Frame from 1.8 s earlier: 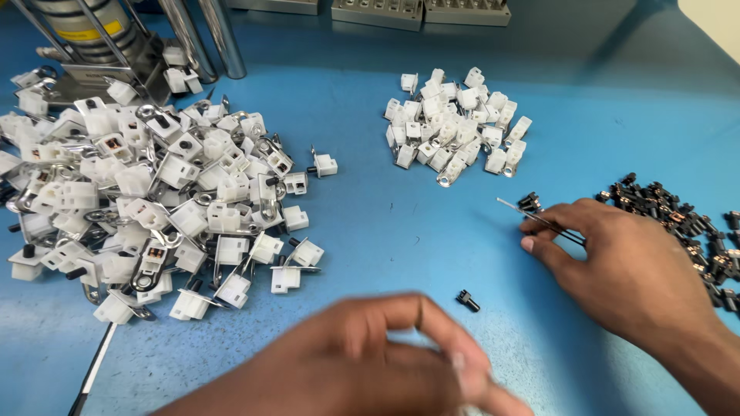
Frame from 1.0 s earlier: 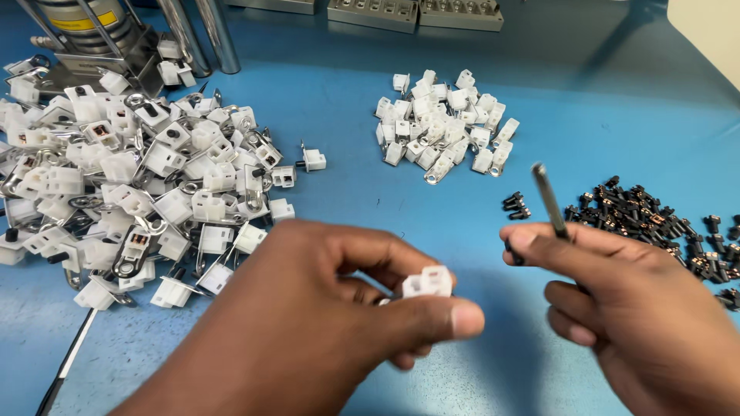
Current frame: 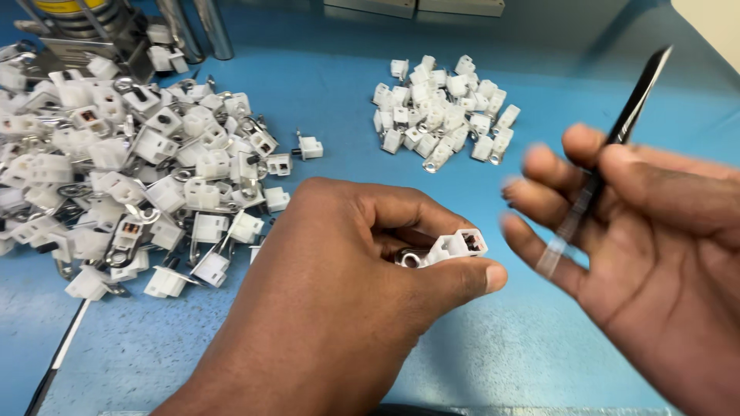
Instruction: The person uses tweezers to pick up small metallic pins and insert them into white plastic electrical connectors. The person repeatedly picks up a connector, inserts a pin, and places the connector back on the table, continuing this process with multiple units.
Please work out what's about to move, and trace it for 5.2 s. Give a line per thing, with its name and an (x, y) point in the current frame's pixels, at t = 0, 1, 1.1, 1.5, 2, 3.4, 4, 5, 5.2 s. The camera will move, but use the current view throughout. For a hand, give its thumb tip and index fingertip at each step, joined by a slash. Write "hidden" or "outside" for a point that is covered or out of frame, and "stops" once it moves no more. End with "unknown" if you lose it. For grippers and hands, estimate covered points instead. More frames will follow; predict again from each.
metal tweezers: (601, 168) (480, 138) (468, 144) (495, 210) (551, 181) (568, 130) (467, 90) (466, 227) (577, 189)
white plastic connector: (456, 247) (94, 81) (85, 88) hidden hidden hidden hidden hidden hidden
white plastic connector: (439, 154) (447, 166) (453, 161) (443, 245) (432, 273) (452, 254) (46, 98) hidden hidden
black pin with copper contact: hidden hidden hidden hidden (515, 188) (472, 242) hidden hidden hidden
left hand: (499, 280)/(471, 269) (143, 94)/(126, 77) (122, 94)/(109, 87) (395, 265)/(381, 224) (458, 304)/(437, 274) (482, 294)/(459, 273) (157, 127)/(130, 95) (418, 290)/(403, 276) (447, 289)/(425, 284)
right hand: (620, 148)/(572, 148) (460, 165)/(480, 161) (443, 173)/(475, 169) (454, 253)/(479, 267) (523, 209)/(546, 215) (502, 92)/(482, 106) (450, 124)/(467, 93) (438, 242)/(451, 254) (520, 223)/(531, 218)

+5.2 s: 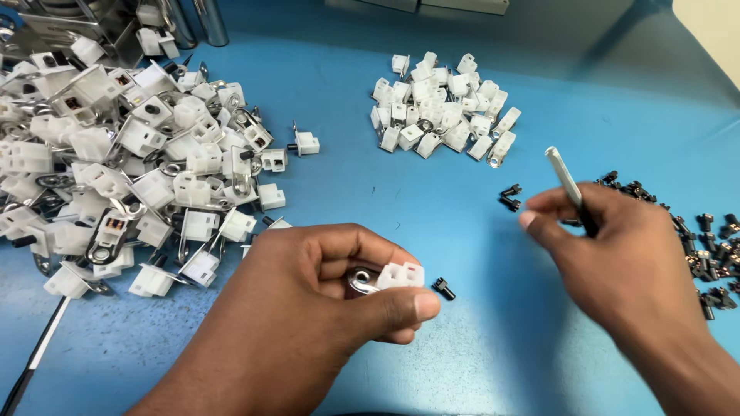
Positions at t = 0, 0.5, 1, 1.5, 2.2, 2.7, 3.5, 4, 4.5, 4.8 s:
metal tweezers: (573, 194) (549, 224) (552, 183) (547, 187) (588, 163) (445, 124) (532, 163) (513, 186) (587, 88) (571, 78)
white plastic connector: (397, 277) (437, 257) (432, 256) (443, 270) (439, 272) hidden hidden hidden hidden hidden
white plastic connector: (428, 144) (428, 144) (428, 144) (428, 144) (428, 144) (437, 142) (414, 209) (422, 195) (436, 206) (442, 209)
black pin with copper contact: (510, 203) (471, 247) (469, 239) hidden hidden hidden hidden hidden hidden hidden
black pin with copper contact: (510, 191) hidden hidden hidden hidden hidden hidden hidden (444, 198) (454, 203)
left hand: (443, 294)/(420, 286) (463, 286)/(447, 278) (472, 285)/(451, 273) (472, 308)/(457, 290) (466, 304)/(450, 294) (141, 75)/(101, 58) (425, 231)/(418, 215) (441, 211)/(433, 201) (458, 235)/(435, 221) (467, 238)/(457, 227)
right hand: (515, 226)/(526, 220) (507, 248)/(499, 225) (481, 267)/(486, 210) (500, 254)/(503, 219) (476, 207)/(467, 191) (432, 154)/(455, 140) (511, 184)/(537, 191) (457, 198)/(465, 174) (599, 58)/(562, 53) (540, 67)/(507, 57)

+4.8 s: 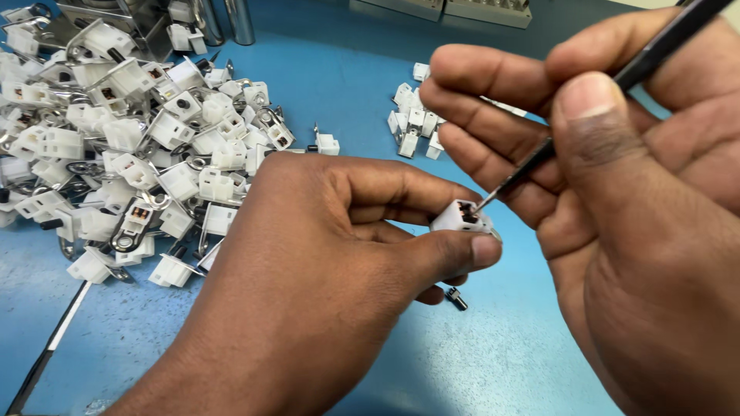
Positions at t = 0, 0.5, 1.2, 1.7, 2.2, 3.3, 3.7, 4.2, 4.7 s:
metal tweezers: (607, 98) (597, 101) (567, 158) (506, 168) (623, 201) (651, 152) (603, 145) (455, 135) (510, 225)
white plastic connector: (460, 218) (451, 219) (330, 186) hidden hidden hidden hidden hidden hidden
white plastic connector: (436, 144) (436, 144) (436, 144) (448, 160) (397, 241) (481, 225) (466, 232) hidden hidden
white plastic connector: (408, 143) (408, 143) (408, 143) (408, 143) (408, 143) (408, 143) (408, 143) (415, 146) (432, 246)
left hand: (486, 249)/(475, 237) (479, 246)/(465, 248) (307, 201)/(318, 187) (252, 145)/(232, 113) (415, 271)/(400, 248) (489, 256)/(477, 238) (476, 277)/(467, 255) (200, 108)/(207, 98) (417, 258)/(409, 225)
right hand: (577, 85)/(542, 73) (581, 111)/(550, 99) (523, 162)/(511, 150) (473, 168)/(465, 185) (583, 220)/(597, 223) (665, 118)/(640, 98) (601, 84)/(573, 75) (429, 150)/(451, 138) (471, 262)/(476, 239)

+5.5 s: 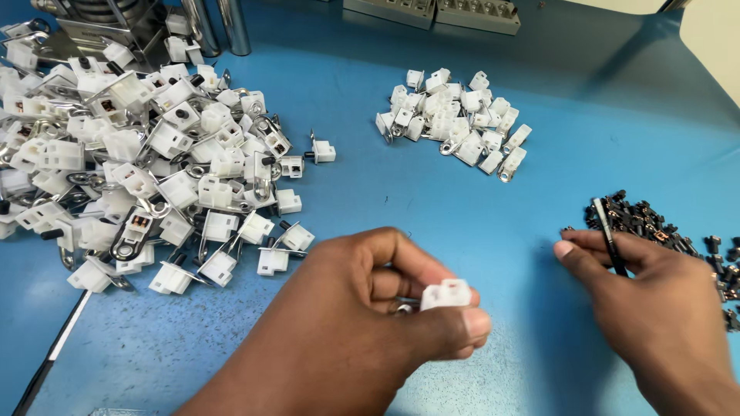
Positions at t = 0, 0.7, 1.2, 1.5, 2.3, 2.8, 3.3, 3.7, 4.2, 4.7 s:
metal tweezers: (610, 243) (614, 233) (591, 250) (645, 175) (566, 150) (551, 102) (402, 111) (481, 193) (564, 220) (739, 187)
white plastic connector: (444, 297) (476, 246) (455, 257) (464, 268) (439, 226) (437, 249) (112, 105) hidden hidden hidden
white plastic connector: hidden hidden hidden hidden hidden hidden (409, 134) (414, 169) (509, 249) (615, 212)
black pin with copper contact: (567, 232) (497, 233) (488, 251) (481, 264) (459, 221) hidden hidden hidden hidden hidden
left hand: (476, 312)/(451, 304) (510, 268)/(480, 268) (495, 290)/(459, 271) (501, 303)/(466, 272) (470, 259)/(447, 242) (452, 261)/(442, 254) (171, 102)/(138, 58) (425, 207)/(397, 162) (544, 278)/(512, 245) (665, 236)/(640, 221)
right hand: (568, 249)/(579, 250) (524, 244)/(517, 210) (514, 268)/(507, 237) (646, 144)/(615, 133) (576, 118)/(560, 101) (507, 128)/(494, 127) (402, 149)/(404, 122) (479, 188)/(441, 211) (551, 240)/(555, 228) (651, 196)/(636, 172)

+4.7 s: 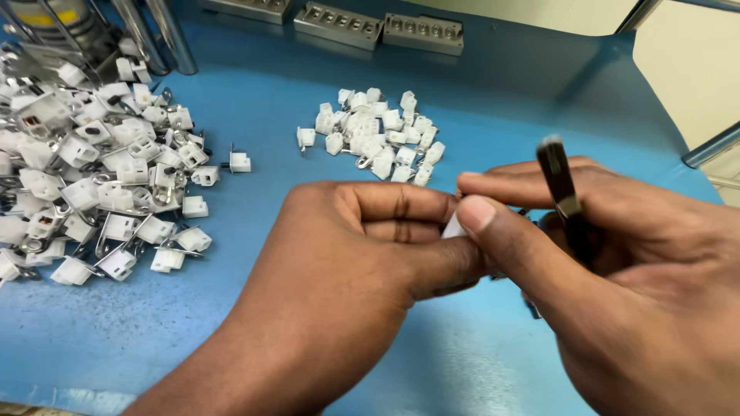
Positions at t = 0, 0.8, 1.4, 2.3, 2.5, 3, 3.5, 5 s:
metal tweezers: (567, 206) (658, 136) (606, 158) (375, 139) (344, 123) (418, 240) outside (579, 264)
white plastic connector: (457, 225) (534, 259) (470, 247) (127, 137) (83, 94) hidden hidden hidden
white plastic connector: (305, 138) (305, 138) (305, 138) (305, 138) (315, 139) (253, 275) (391, 249) (344, 229)
black pin with copper contact: (460, 196) (542, 248) (475, 238) hidden hidden hidden hidden hidden
left hand: (482, 248)/(488, 235) (573, 295)/(524, 268) (511, 277)/(483, 248) (138, 166)/(139, 144) (97, 96)/(88, 73) (303, 253)/(330, 284) (419, 265)/(423, 247) (373, 236)/(373, 217)
right hand: (495, 212)/(492, 189) (652, 131)/(630, 116) (647, 122)/(580, 111) (360, 147)/(373, 138) (346, 147)/(357, 137) (386, 273)/(394, 242) outside (577, 293)/(575, 284)

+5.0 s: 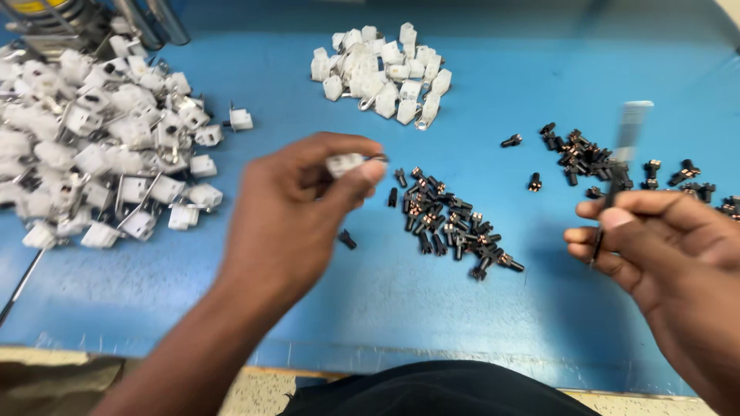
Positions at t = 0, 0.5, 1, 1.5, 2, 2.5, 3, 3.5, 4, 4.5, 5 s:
metal tweezers: (615, 185) (530, 238) (663, 225) (621, 208) (568, 187) (436, 107) (429, 126) (449, 76) (449, 144) (449, 62) (479, 115)
white plastic connector: (348, 165) (430, 271) (348, 247) (445, 234) (379, 233) (337, 210) (372, 252) (211, 210) (226, 198) hidden hidden
white plastic connector: (429, 109) (429, 109) (429, 109) (429, 109) (429, 109) (430, 109) (430, 110) (431, 110) (311, 246) (335, 198) (322, 200)
black pin with copper contact: hidden hidden (577, 246) (470, 194) (402, 218) (386, 195) hidden hidden hidden hidden hidden
black pin with copper contact: hidden hidden hidden hidden hidden hidden hidden (439, 208) (427, 198) (387, 126) (376, 175)
left hand: (383, 176)/(382, 159) (465, 273)/(446, 267) (419, 268)/(423, 261) (504, 247)/(480, 246) (429, 252)/(424, 245) (408, 234)/(402, 236) (422, 268)/(411, 270) (239, 228)/(195, 207) (363, 254)/(367, 252) (381, 216)/(365, 228) (390, 206)/(379, 202)
right hand: (615, 216)/(612, 209) (510, 255)/(515, 231) (574, 229)/(579, 227) (502, 187)/(497, 163) (507, 142)/(479, 146) (361, 36)/(367, 76) (428, 150)/(423, 139) (432, 120)/(454, 98) (417, 187)/(432, 189) (352, 114)/(366, 114) (440, 61)/(414, 58)

